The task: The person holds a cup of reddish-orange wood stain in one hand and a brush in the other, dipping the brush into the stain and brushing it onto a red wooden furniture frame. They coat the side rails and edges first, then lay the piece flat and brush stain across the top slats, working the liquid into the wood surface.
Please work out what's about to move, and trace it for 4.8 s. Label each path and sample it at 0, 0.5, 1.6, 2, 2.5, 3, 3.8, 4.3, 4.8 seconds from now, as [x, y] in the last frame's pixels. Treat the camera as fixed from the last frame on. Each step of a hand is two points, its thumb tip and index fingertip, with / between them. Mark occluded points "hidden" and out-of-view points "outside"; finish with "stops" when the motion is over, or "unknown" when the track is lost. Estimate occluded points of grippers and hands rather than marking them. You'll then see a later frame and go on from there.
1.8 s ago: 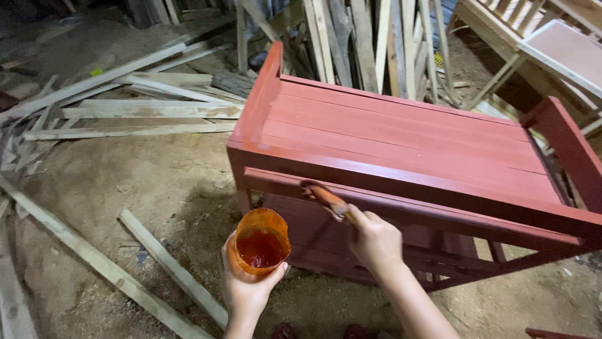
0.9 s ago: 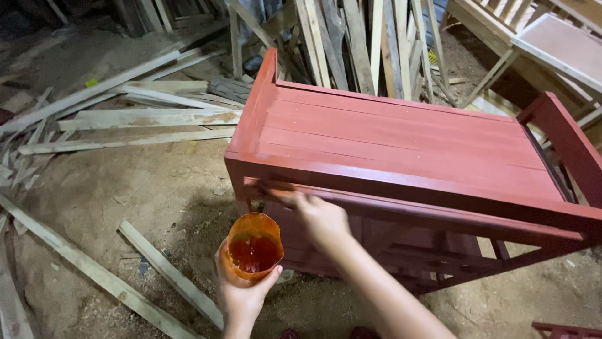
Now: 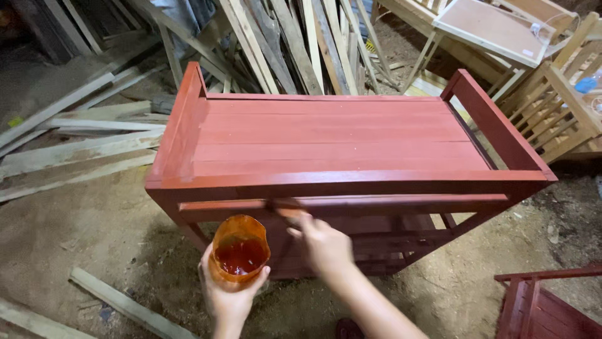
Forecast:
orange plastic cup: [239, 250] [276, 245] [310, 242] [311, 250] [295, 254] [309, 252] [358, 251] [361, 248] [357, 245]
paintbrush with yellow and black handle: [293, 214] [401, 219] [364, 242] [384, 230] [400, 222] [488, 221] [433, 227] [441, 233] [493, 217]
left hand: [267, 270]/[218, 243] [300, 270]/[254, 233] [325, 273]/[286, 225] [325, 276]/[287, 233] [312, 280]/[272, 239] [324, 281]/[286, 239] [371, 280]/[335, 230] [374, 276]/[338, 226] [370, 272]/[334, 221]
right hand: [307, 231]/[305, 215] [411, 228]/[417, 223] [391, 246]/[394, 249] [398, 243]/[402, 234] [402, 233]/[397, 232] [494, 229]/[498, 238] [449, 236]/[451, 237] [459, 244]/[459, 243] [491, 219]/[494, 219]

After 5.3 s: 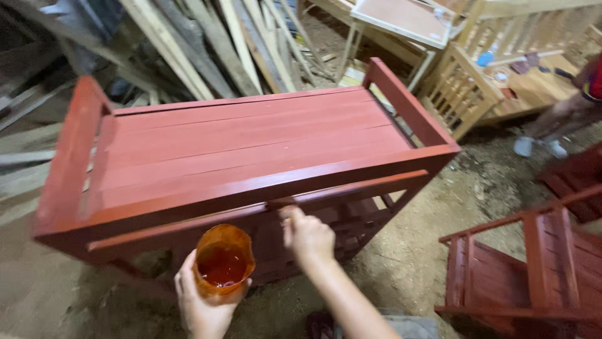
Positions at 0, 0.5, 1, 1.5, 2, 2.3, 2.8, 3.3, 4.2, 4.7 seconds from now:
orange plastic cup: [223, 261] [180, 270] [124, 305] [96, 314] [87, 322] [88, 316] [100, 305] outside outside outside
paintbrush with yellow and black handle: [286, 210] [311, 206] [146, 235] [146, 242] [145, 252] [211, 235] [202, 250] [87, 291] [10, 182] [6, 130]
left hand: [248, 281]/[195, 251] [210, 285]/[150, 267] [160, 314]/[89, 308] [138, 317]/[64, 325] [129, 323]/[50, 335] [132, 315]/[59, 323] [141, 314]/[66, 315] outside outside outside
right hand: [287, 221]/[295, 219] [314, 211]/[318, 204] [165, 245]/[159, 233] [167, 257]/[154, 239] [174, 267]/[160, 252] [230, 247]/[228, 232] [211, 262]/[218, 254] [108, 300]/[125, 288] [25, 200]/[28, 208] [13, 152]/[17, 157]

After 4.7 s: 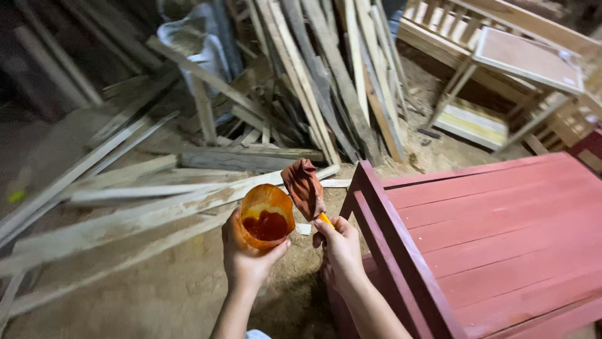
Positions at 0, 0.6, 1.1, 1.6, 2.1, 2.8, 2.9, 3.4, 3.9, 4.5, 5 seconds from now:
orange plastic cup: [264, 217] [280, 155] [346, 131] [406, 125] [457, 157] [519, 215] [522, 220] [544, 234] [537, 230] [537, 227] [534, 241]
paintbrush with yellow and black handle: [309, 198] [350, 169] [409, 136] [463, 142] [517, 241] [506, 323] [501, 328] [511, 274] [513, 226] [535, 211] [500, 243]
left hand: [287, 244]/[241, 212] [284, 184]/[271, 139] [344, 153]/[345, 111] [398, 142]/[415, 104] [435, 168]/[470, 141] [484, 213]/[539, 204] [489, 218]/[546, 211] [509, 224]/[579, 235] [503, 217]/[572, 235] [510, 223]/[581, 228] [501, 229]/[567, 244]
right hand: [319, 220]/[319, 224] [343, 186]/[342, 190] [400, 150]/[402, 155] [456, 151]/[469, 155] [498, 250]/[499, 261] outside outside [503, 281]/[501, 286] [512, 229]/[509, 234] [541, 211]/[540, 217] [501, 247]/[495, 249]

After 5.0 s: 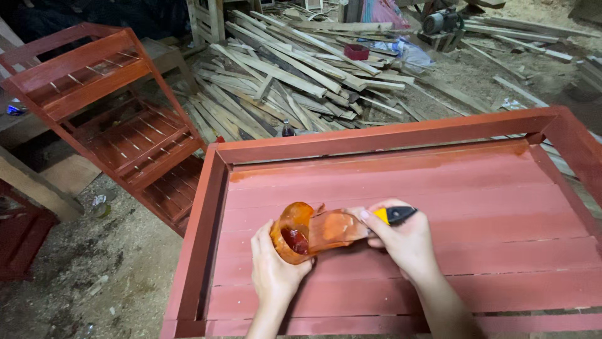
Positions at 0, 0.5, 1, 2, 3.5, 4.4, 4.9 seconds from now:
orange plastic cup: [294, 233] [306, 222] [321, 221] [282, 217] [252, 237] [252, 241] [253, 242]
paintbrush with yellow and black handle: [357, 223] [378, 185] [409, 179] [423, 187] [296, 183] [262, 182] [254, 178]
left hand: [312, 260]/[270, 219] [323, 250]/[277, 214] [339, 246]/[293, 212] [301, 239]/[261, 207] [276, 253]/[226, 233] [276, 256]/[224, 237] [275, 255]/[222, 237]
right hand: [366, 215]/[370, 216] [396, 184]/[398, 186] [416, 174]/[422, 182] [427, 181]/[434, 196] [296, 182]/[303, 189] [260, 178]/[269, 181] [255, 173]/[262, 177]

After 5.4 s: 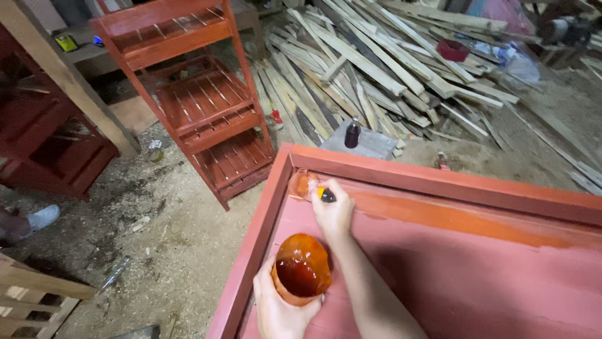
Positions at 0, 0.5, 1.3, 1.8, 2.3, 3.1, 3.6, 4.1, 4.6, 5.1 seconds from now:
orange plastic cup: [301, 269] [351, 262] [398, 265] [448, 271] [473, 292] [487, 270] [465, 270] [469, 268] [469, 270] [476, 274]
paintbrush with yellow and black handle: [312, 188] [505, 251] [514, 266] outside [534, 329] outside [589, 291] [599, 297] outside outside
left hand: [321, 295]/[272, 254] [369, 298]/[328, 241] [417, 299]/[375, 240] [452, 310]/[423, 240] [462, 325]/[452, 249] [490, 312]/[458, 239] [477, 310]/[440, 239] [481, 308]/[442, 238] [481, 312]/[443, 241] [489, 317]/[447, 243]
right hand: [311, 183]/[318, 188] [509, 248]/[513, 262] [513, 269]/[517, 275] outside [532, 336]/[543, 328] outside [595, 305]/[600, 306] outside outside outside

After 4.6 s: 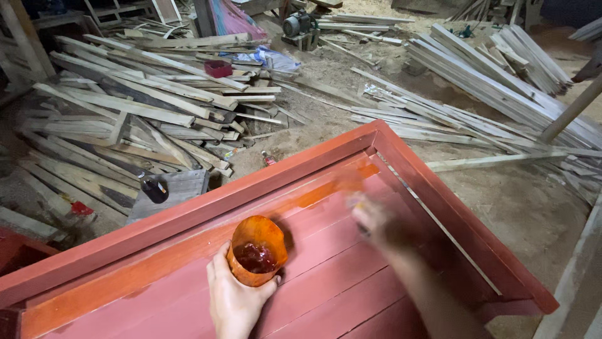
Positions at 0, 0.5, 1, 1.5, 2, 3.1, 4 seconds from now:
orange plastic cup: [257, 250] [263, 249] [235, 264] [203, 285] [148, 321] outside outside
paintbrush with yellow and black handle: [356, 196] [370, 185] [355, 191] [359, 188] [251, 237] [250, 241] [214, 246]
left hand: [281, 275]/[227, 241] [286, 275]/[231, 241] [260, 288]/[204, 257] [233, 308]/[172, 282] outside/[113, 321] outside outside
right hand: [356, 210]/[351, 202] [368, 196]/[364, 188] [355, 197]/[354, 195] [359, 196]/[361, 187] [258, 244]/[250, 232] [247, 253]/[244, 245] [210, 254]/[207, 250]

